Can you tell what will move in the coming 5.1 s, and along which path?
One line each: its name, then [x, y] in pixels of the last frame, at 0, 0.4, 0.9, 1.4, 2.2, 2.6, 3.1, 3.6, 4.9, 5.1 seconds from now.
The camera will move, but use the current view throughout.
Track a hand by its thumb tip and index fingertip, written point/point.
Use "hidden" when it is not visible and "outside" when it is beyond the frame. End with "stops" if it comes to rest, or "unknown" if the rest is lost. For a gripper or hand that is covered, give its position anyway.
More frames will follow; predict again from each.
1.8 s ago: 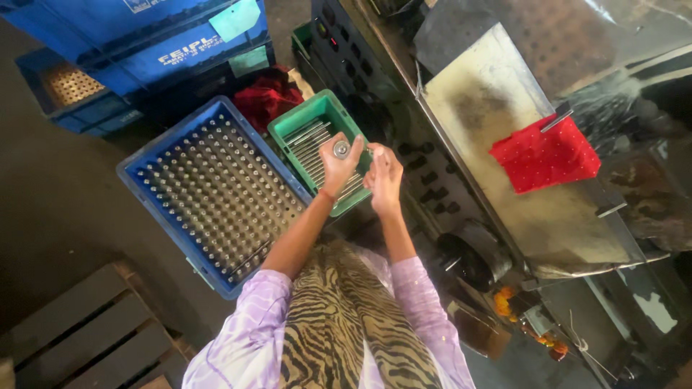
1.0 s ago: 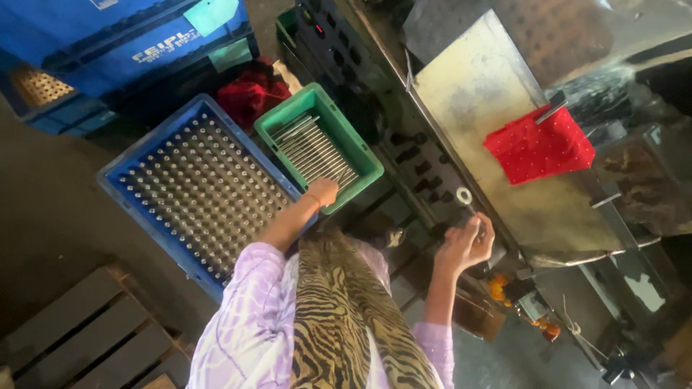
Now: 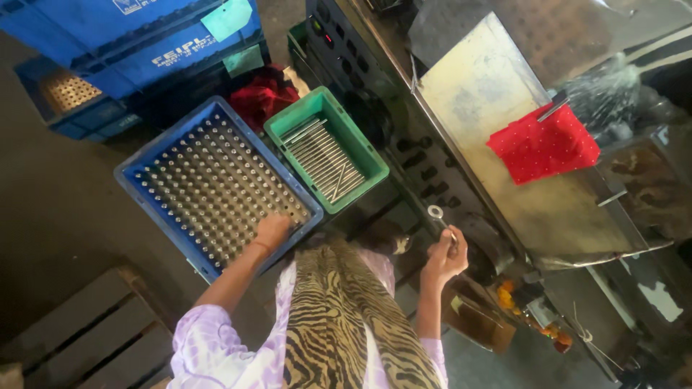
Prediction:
ring-headed metal drive dog: [437, 215] [425, 211] [401, 202] [391, 186] [419, 200] [426, 211] [433, 228] [453, 231] hidden hidden
slim steel shaft: hidden hidden [293, 202] [373, 210] [386, 217] [395, 228] [419, 232] [443, 231] [573, 121] [572, 112]
left hand: [287, 223]/[287, 225] [287, 221]/[285, 224] [295, 186]/[299, 187] [396, 194]/[400, 175] [426, 212]/[423, 208] [436, 228]/[434, 220] [444, 246]/[443, 232] [462, 245]/[462, 236] [615, 81]/[603, 74] [614, 74]/[603, 67]
right hand: [446, 232]/[449, 227] [433, 227]/[437, 222] [414, 218]/[417, 212] [416, 206]/[413, 199] [433, 224]/[439, 224] [436, 240]/[444, 232] [443, 260]/[449, 249] [456, 282]/[462, 285] outside outside

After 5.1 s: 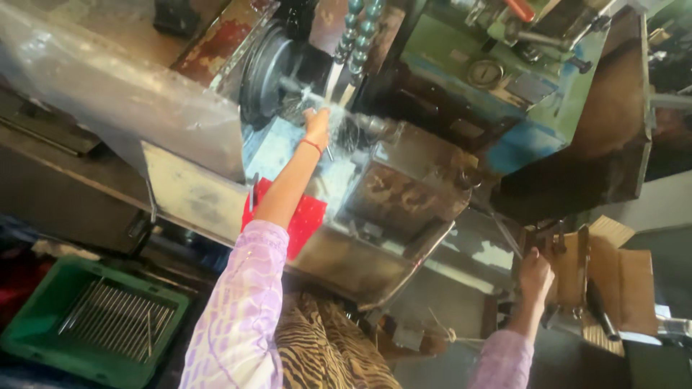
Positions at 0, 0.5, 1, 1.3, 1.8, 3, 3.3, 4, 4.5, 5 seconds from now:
ring-headed metal drive dog: hidden hidden hidden [310, 113] [321, 83] [304, 93] stops
ring-headed metal drive dog: hidden hidden [304, 96] [304, 100] [315, 97] [296, 101] [294, 101] [294, 101] [294, 101] [279, 151]
slim steel shaft: [327, 147] [329, 141] [326, 135] [328, 135] [337, 101] [327, 105] stops
slim steel shaft: hidden hidden [328, 107] [324, 117] [333, 110] [320, 111] [318, 111] [317, 111] [316, 118] [279, 186]
left hand: [333, 104]/[323, 103] [331, 102]/[326, 102] [329, 101]/[320, 93] [330, 104]/[321, 98] [349, 99]/[332, 84] [326, 93]/[305, 86] [324, 90]/[305, 85] [322, 90]/[302, 86] [316, 78]/[303, 79] [290, 155]/[285, 172]
right hand: [535, 241]/[533, 254] [536, 248]/[530, 262] [538, 249]/[530, 265] [536, 253]/[528, 271] [541, 252]/[533, 267] [531, 257]/[526, 268] [527, 259]/[523, 271] [518, 274]/[524, 276] [492, 306]/[507, 313] [415, 343]/[410, 336]

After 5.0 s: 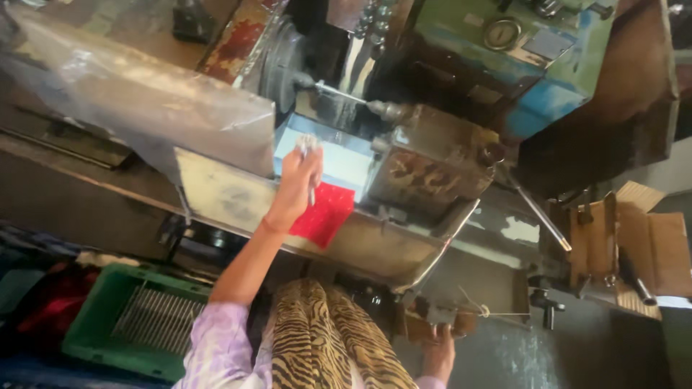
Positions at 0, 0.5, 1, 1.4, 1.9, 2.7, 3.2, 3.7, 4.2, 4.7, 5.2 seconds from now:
ring-headed metal drive dog: [307, 145] [213, 262] [169, 301] [179, 313] [159, 337] [158, 314] [161, 326] [147, 332] [259, 293] [323, 333] [265, 330]
slim steel shaft: [310, 178] [181, 285] [195, 293] [194, 311] [193, 325] [157, 316] [156, 328] [140, 337] [193, 319] [217, 313] hidden
small metal ring gauge: hidden [406, 200] [251, 284] [213, 311] [227, 310] [411, 190] hidden hidden hidden hidden hidden
left hand: [318, 147]/[315, 165] [226, 252]/[220, 261] [162, 285]/[159, 267] [182, 309]/[185, 295] [146, 319]/[154, 304] [176, 303]/[166, 307] [175, 307]/[175, 328] [156, 311]/[160, 327] [209, 322]/[211, 318] [217, 318]/[222, 312] outside
right hand: [449, 322]/[443, 316] [391, 196]/[409, 203] [243, 283]/[241, 279] [200, 308]/[214, 314] [217, 305]/[228, 309] [398, 187]/[409, 187] [204, 307]/[206, 316] [179, 319]/[181, 308] [280, 305]/[282, 296] [336, 344]/[338, 337] [282, 337]/[284, 328]

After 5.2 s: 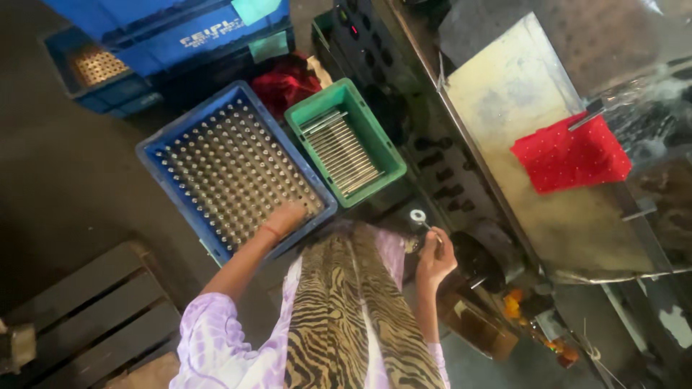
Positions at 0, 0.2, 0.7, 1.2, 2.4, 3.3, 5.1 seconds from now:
ring-headed metal drive dog: [419, 218] [410, 214] [415, 219] [418, 221] [453, 219] [444, 204] [655, 215]
slim steel shaft: hidden hidden hidden [308, 203] [413, 234] [403, 216] [625, 214]
left hand: [302, 213]/[300, 214] [304, 214]/[303, 216] [303, 212]/[302, 214] [312, 197]/[312, 194] [446, 221]/[455, 208] [456, 215]/[450, 212] [653, 219]/[647, 217]
right hand: [431, 234]/[433, 229] [422, 230]/[426, 225] [424, 235]/[428, 229] [426, 236]/[431, 230] [463, 240]/[466, 235] [459, 232]/[454, 234] [613, 253]/[613, 265]

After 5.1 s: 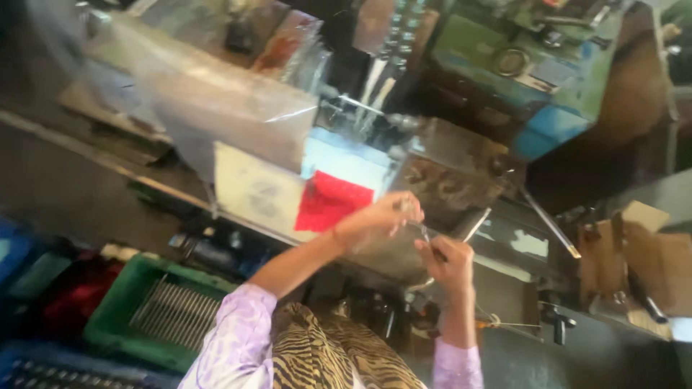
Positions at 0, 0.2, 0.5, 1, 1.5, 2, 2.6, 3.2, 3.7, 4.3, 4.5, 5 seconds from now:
ring-headed metal drive dog: [341, 100] [341, 100] [341, 100] [342, 102] [332, 106] [333, 105] [352, 84] [303, 206] [216, 278] [172, 331] [155, 333] [226, 281]
ring-headed metal drive dog: [409, 212] [398, 143] [378, 133] [350, 120] [341, 108] [340, 105] [341, 104] [341, 103] hidden hidden hidden hidden
slim steel shaft: [362, 106] [362, 106] [362, 106] [358, 115] [353, 117] [355, 113] [373, 104] [303, 207] [215, 276] [173, 329] [159, 329] [176, 340]
slim steel shaft: [398, 220] [385, 169] [358, 145] [361, 142] [358, 120] [361, 116] [362, 113] [363, 108] [363, 108] hidden hidden hidden
long metal tailstock lever: [551, 223] [551, 223] [530, 221] [528, 220] [535, 215] [533, 213] [546, 221] stops
left hand: [410, 215]/[410, 213] [405, 140]/[406, 140] [371, 112]/[359, 105] [366, 113]/[355, 108] [364, 108]/[343, 101] [362, 104]/[340, 96] [368, 83]/[358, 85] [320, 205]/[309, 209] [237, 260]/[236, 275] [191, 302]/[185, 320] [181, 296]/[182, 317] [226, 307]/[228, 309]
right hand: [422, 247]/[431, 255] [522, 217]/[527, 226] [555, 230]/[557, 247] [557, 240]/[554, 259] [571, 234]/[566, 253] [560, 243]/[558, 255] [504, 314]/[491, 317] [441, 321]/[431, 317] [263, 272]/[259, 279] [219, 289]/[213, 294] [205, 303]/[203, 298] [266, 278]/[271, 268]

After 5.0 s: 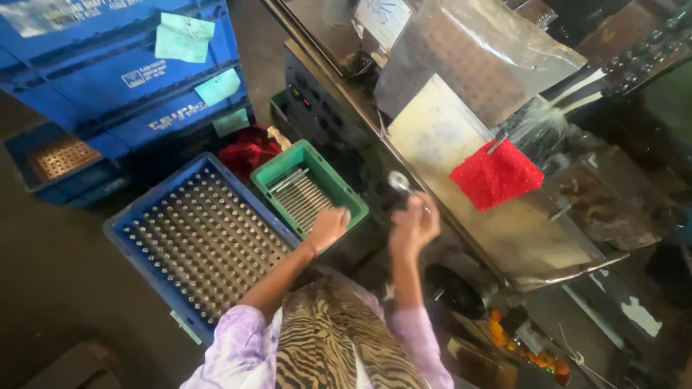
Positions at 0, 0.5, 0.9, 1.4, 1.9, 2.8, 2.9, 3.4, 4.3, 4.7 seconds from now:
ring-headed metal drive dog: [400, 183] [415, 239] [401, 242] [402, 245] [389, 234] [380, 242] [378, 246] [393, 228] [416, 244] [435, 251]
slim steel shaft: [327, 211] [332, 226] [332, 226] [332, 226] [332, 226] [332, 226] [332, 226] [332, 226] hidden hidden
slim steel shaft: hidden hidden hidden hidden [268, 237] [377, 242] [375, 245] [362, 250] [405, 249] [425, 251]
left hand: [350, 216]/[348, 218] [328, 242]/[328, 240] [260, 283]/[264, 271] [256, 280]/[256, 282] [267, 223]/[275, 228] [381, 252]/[384, 235] [379, 254]/[383, 237] [399, 233]/[397, 231] [426, 257]/[426, 246] [443, 264]/[442, 255]
right hand: [413, 202]/[416, 199] [425, 257]/[430, 253] [411, 259]/[416, 253] [411, 261]/[415, 257] [400, 249]/[404, 244] [402, 240]/[394, 252] [402, 241]/[392, 254] [406, 240]/[413, 242] [425, 271]/[429, 272] [445, 296]/[446, 295]

